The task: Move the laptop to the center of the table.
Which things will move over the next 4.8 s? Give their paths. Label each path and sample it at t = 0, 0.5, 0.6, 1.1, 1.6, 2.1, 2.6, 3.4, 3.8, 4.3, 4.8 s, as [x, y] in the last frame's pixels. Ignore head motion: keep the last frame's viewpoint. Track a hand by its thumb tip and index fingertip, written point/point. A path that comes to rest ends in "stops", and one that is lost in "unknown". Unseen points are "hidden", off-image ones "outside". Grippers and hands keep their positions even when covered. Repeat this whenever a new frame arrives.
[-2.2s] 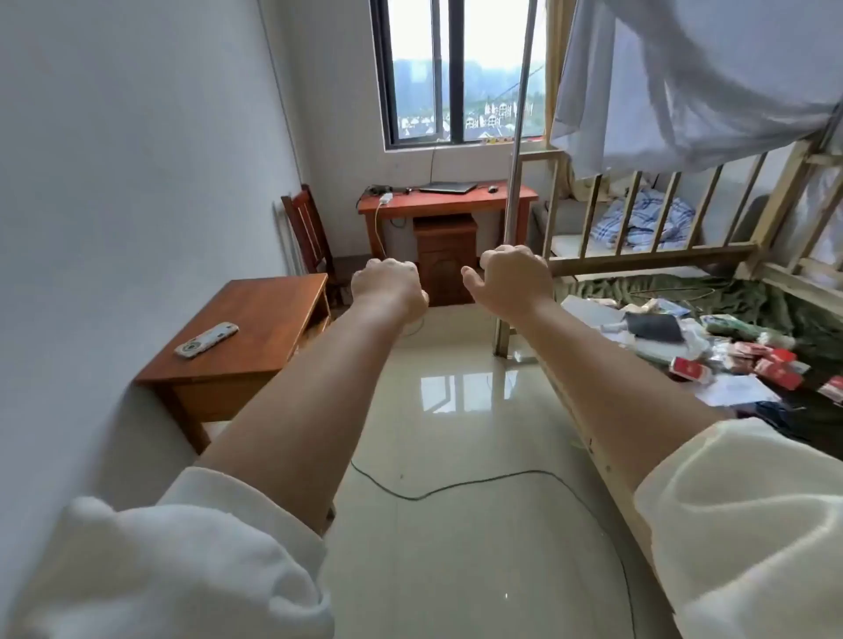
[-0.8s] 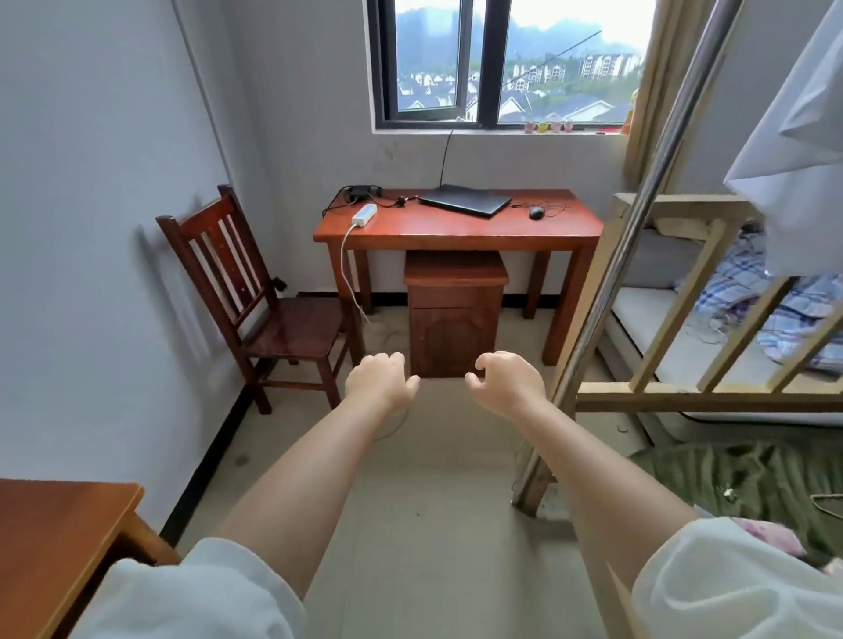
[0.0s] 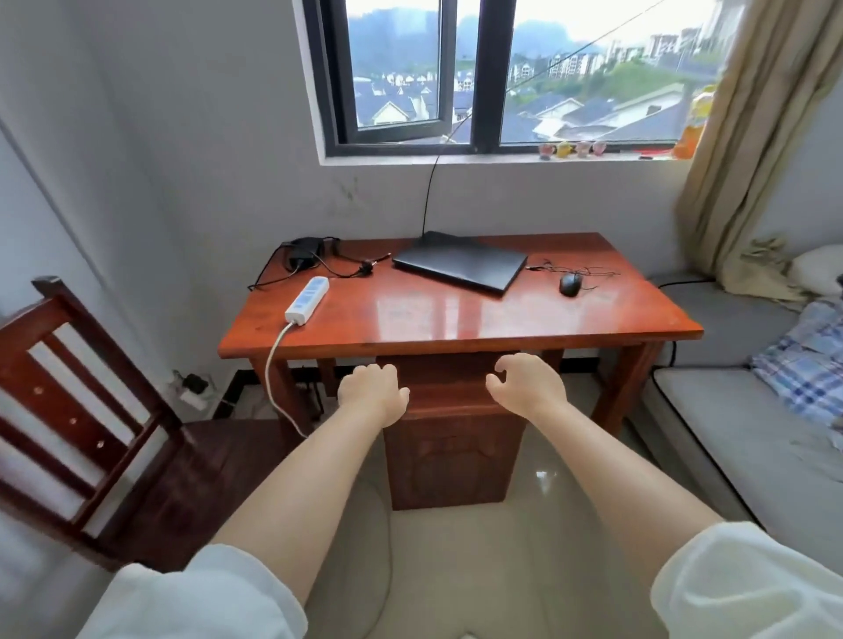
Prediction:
black Dell laptop: [461, 262] [461, 262] [461, 262] [461, 262] [459, 258] [461, 262] [449, 281] [445, 283] [447, 285] stops
left hand: [404, 384]/[383, 379] [406, 273]/[394, 274] [409, 267]/[397, 268] [415, 256]/[405, 257] [420, 259]/[400, 257] [419, 269]/[392, 276] [407, 298]/[378, 309] [403, 296]/[374, 305] [404, 299]/[375, 307] [398, 295]/[380, 294] [321, 277]/[313, 280]
right hand: [490, 370]/[496, 367] [487, 273]/[489, 281] [489, 271]/[492, 280] [478, 280]/[497, 274] [487, 282]/[499, 281] [509, 279]/[513, 280] [504, 290]/[509, 290] [499, 290]/[512, 290] [497, 286]/[516, 288] [469, 294]/[476, 290] [380, 269]/[381, 270]

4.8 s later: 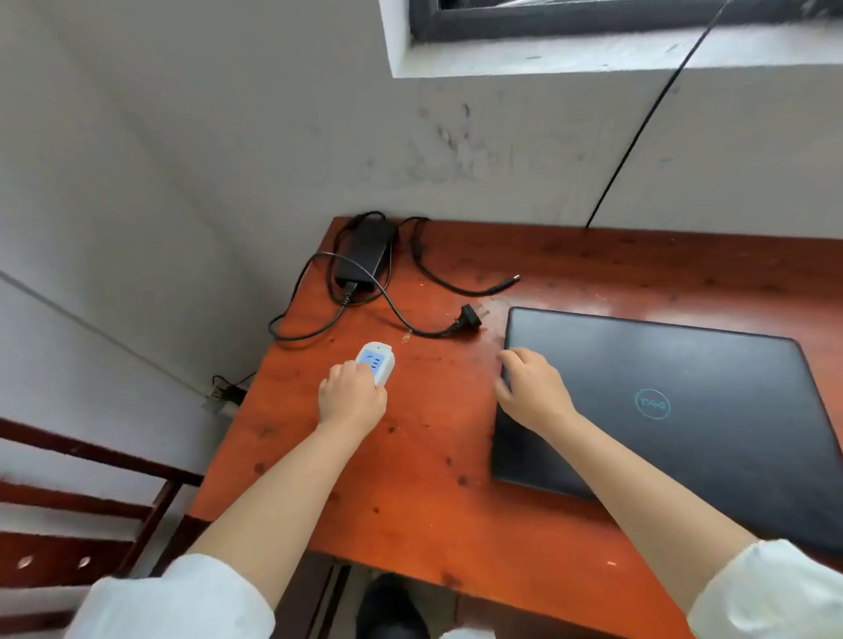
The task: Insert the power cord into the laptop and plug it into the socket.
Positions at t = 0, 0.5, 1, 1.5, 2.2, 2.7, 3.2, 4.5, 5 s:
black charger cable with barrel connector: [495, 289] [495, 289] [491, 292] [474, 319] [473, 318] [487, 326] [490, 323] [483, 321] [483, 321]
black power cord with three-pin plug: [468, 319] [468, 319] [468, 319] [468, 319] [468, 319] [468, 319] [468, 319] [422, 346] [370, 327]
left hand: [373, 380]/[361, 375] [399, 297]/[398, 292] [475, 291]/[476, 285] [469, 313]/[479, 312] [464, 318]/[467, 320] [482, 321]/[481, 324] [489, 320]/[488, 321] [428, 353]/[419, 335] [343, 336]/[349, 320]
right hand: [498, 375]/[501, 363] [506, 321]/[515, 315] [530, 328]/[538, 310] [532, 329]/[541, 310] [535, 331]/[542, 313] [535, 332]/[542, 314] [534, 332]/[541, 317] [529, 338]/[534, 327] [427, 377]/[431, 362]

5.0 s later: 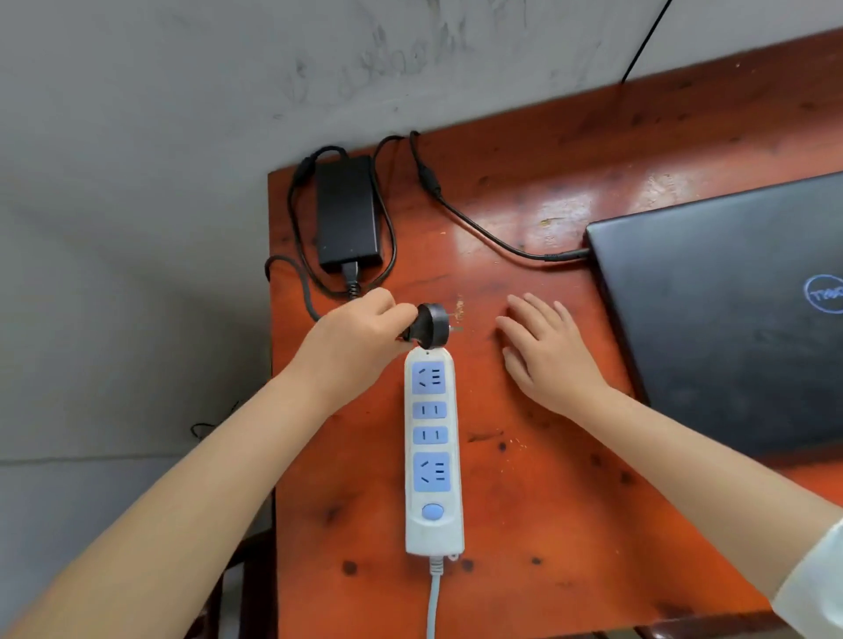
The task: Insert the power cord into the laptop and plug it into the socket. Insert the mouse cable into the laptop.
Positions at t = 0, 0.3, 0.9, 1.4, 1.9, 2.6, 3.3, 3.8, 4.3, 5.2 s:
black power cord with three-pin plug: [429, 325] [417, 352] [409, 361] [406, 371] [425, 371] [431, 373] [437, 375] [440, 381] [442, 400] hidden
left hand: [392, 351]/[393, 325] [378, 374]/[390, 352] [402, 349]/[386, 354] [392, 359]/[374, 379] [400, 364]/[394, 362] [403, 372]/[411, 372] [420, 368]/[416, 367] [413, 371]/[417, 367] [430, 366]/[412, 361] outside
right hand: [513, 357]/[507, 334] [496, 358]/[499, 336] [498, 363]/[496, 333] [499, 370]/[499, 336] [499, 369]/[500, 339] [500, 357]/[501, 339] [501, 358]/[501, 342] [505, 365]/[504, 351] [565, 384]/[550, 350] unknown

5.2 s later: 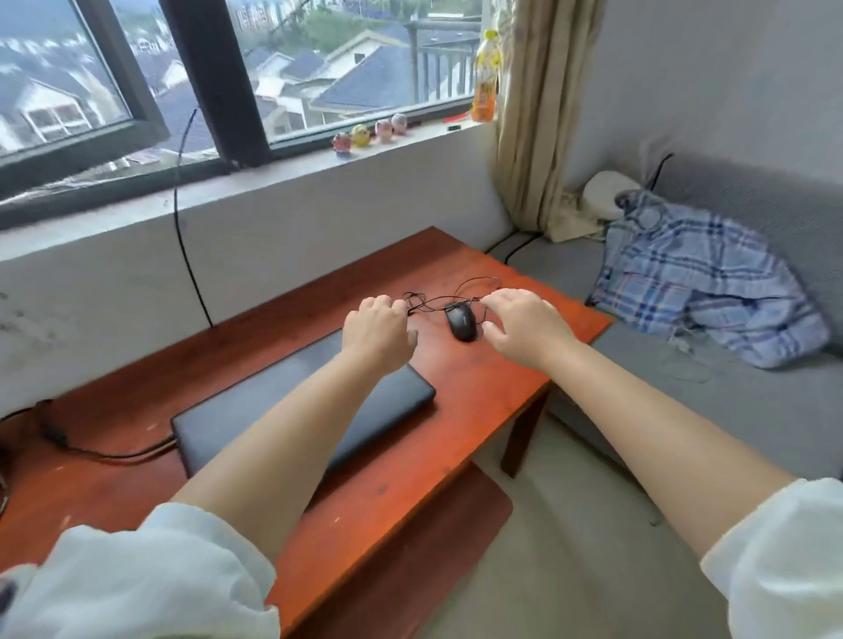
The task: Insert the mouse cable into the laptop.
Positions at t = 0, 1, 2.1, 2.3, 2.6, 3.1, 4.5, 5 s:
black mouse USB cable: [418, 307] [402, 318] [376, 348] [377, 345] [378, 343] [378, 339] [384, 331] [384, 331]
left hand: [411, 326]/[393, 315] [372, 327]/[359, 329] [367, 353]/[347, 348] [366, 354]/[347, 349] [367, 354]/[347, 349] [368, 354]/[347, 349] [335, 468]/[303, 464] [228, 598]/[182, 585]
right hand: [485, 320]/[480, 295] [426, 296]/[424, 299] [386, 323]/[384, 328] [386, 322]/[385, 328] [396, 328]/[399, 326] [398, 333]/[399, 326] [370, 414]/[368, 407] [282, 554]/[253, 520]

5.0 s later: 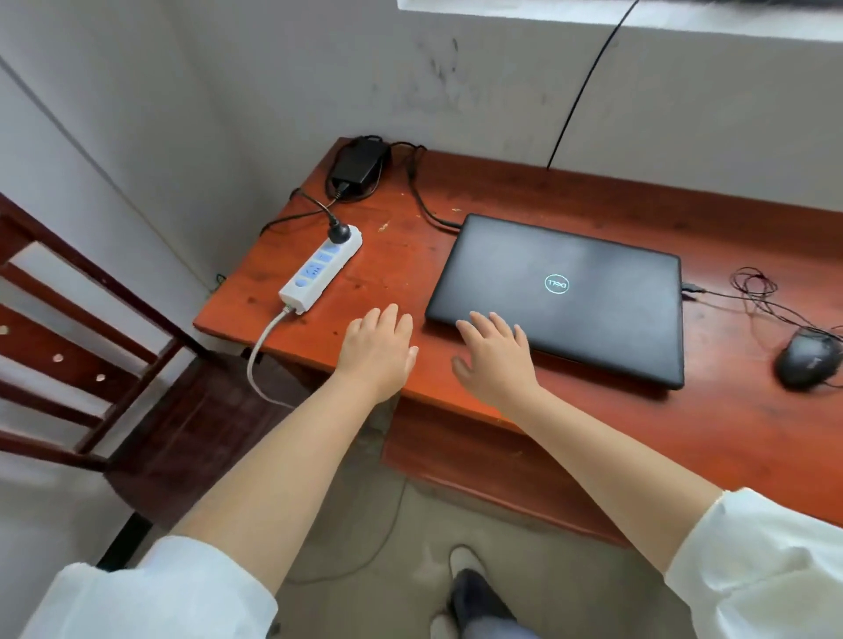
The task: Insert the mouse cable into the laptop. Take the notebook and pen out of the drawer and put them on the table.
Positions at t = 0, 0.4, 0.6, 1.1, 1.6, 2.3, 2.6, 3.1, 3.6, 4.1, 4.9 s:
red-brown wooden drawer: hidden hidden [421, 522] [421, 522] [450, 539] [473, 536] [471, 531] [471, 527] [458, 575] [452, 576] [474, 547]
gray notebook with clasp: hidden hidden hidden hidden hidden hidden hidden hidden [441, 572] [441, 572] [462, 537]
left hand: [414, 342]/[402, 310] [383, 390]/[382, 365] [364, 460]/[368, 434] [405, 484]/[408, 454] [405, 492]/[392, 459] [427, 473]/[395, 446] [431, 470]/[388, 441] [422, 469]/[391, 443] [403, 524]/[386, 500] [423, 545]/[402, 527] [455, 517]/[445, 487]
right hand: [456, 355]/[459, 319] [449, 396]/[454, 377] [448, 497]/[460, 482] [501, 538]/[518, 532] [567, 519]/[603, 530] [603, 541]/[616, 528] [609, 544]/[611, 525] [602, 540]/[614, 530] [573, 592]/[584, 596] [501, 557]/[501, 576] [518, 543]/[538, 540]

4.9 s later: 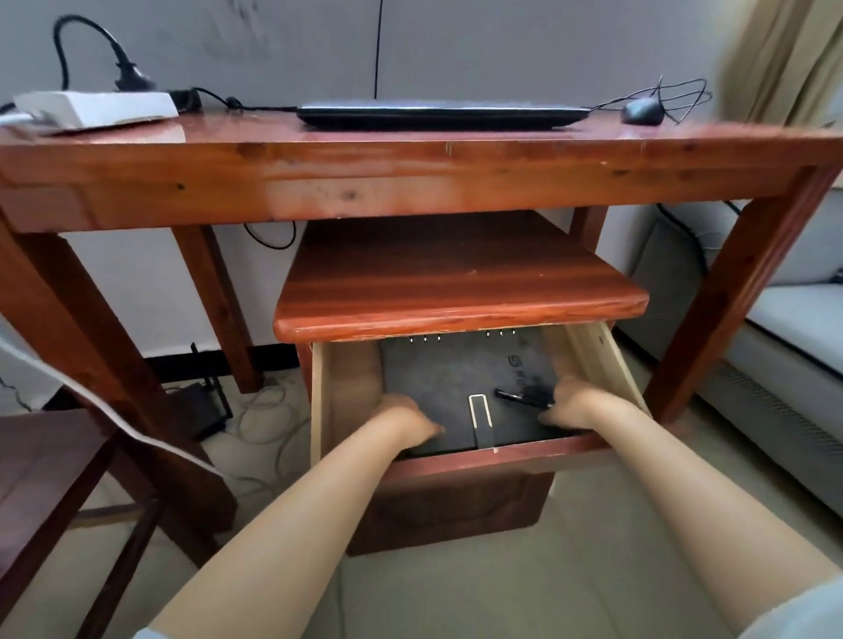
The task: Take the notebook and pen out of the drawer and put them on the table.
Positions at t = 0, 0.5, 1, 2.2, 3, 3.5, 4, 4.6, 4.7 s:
red-brown wooden drawer: [485, 461] [485, 461] [485, 461] [490, 466] [472, 364] [469, 375] [439, 364] stops
gray notebook with clasp: [472, 389] [480, 372] [548, 385] [483, 290] [476, 277] [480, 287] [454, 68] outside outside
black pen: [523, 398] [564, 347] [643, 350] [533, 487] [473, 383] [487, 397] [539, 337] outside outside
left hand: [441, 429]/[407, 413] [437, 378]/[373, 353] [476, 403]/[494, 359] [478, 338]/[467, 274] [458, 326]/[459, 274] [450, 354]/[456, 275] [382, 207]/[391, 203] outside outside
right hand: [540, 409]/[556, 403] [541, 363]/[561, 380] [607, 373]/[630, 397] [542, 518]/[580, 517] [478, 426]/[506, 400] [497, 412]/[518, 386] [550, 329]/[567, 321] outside outside

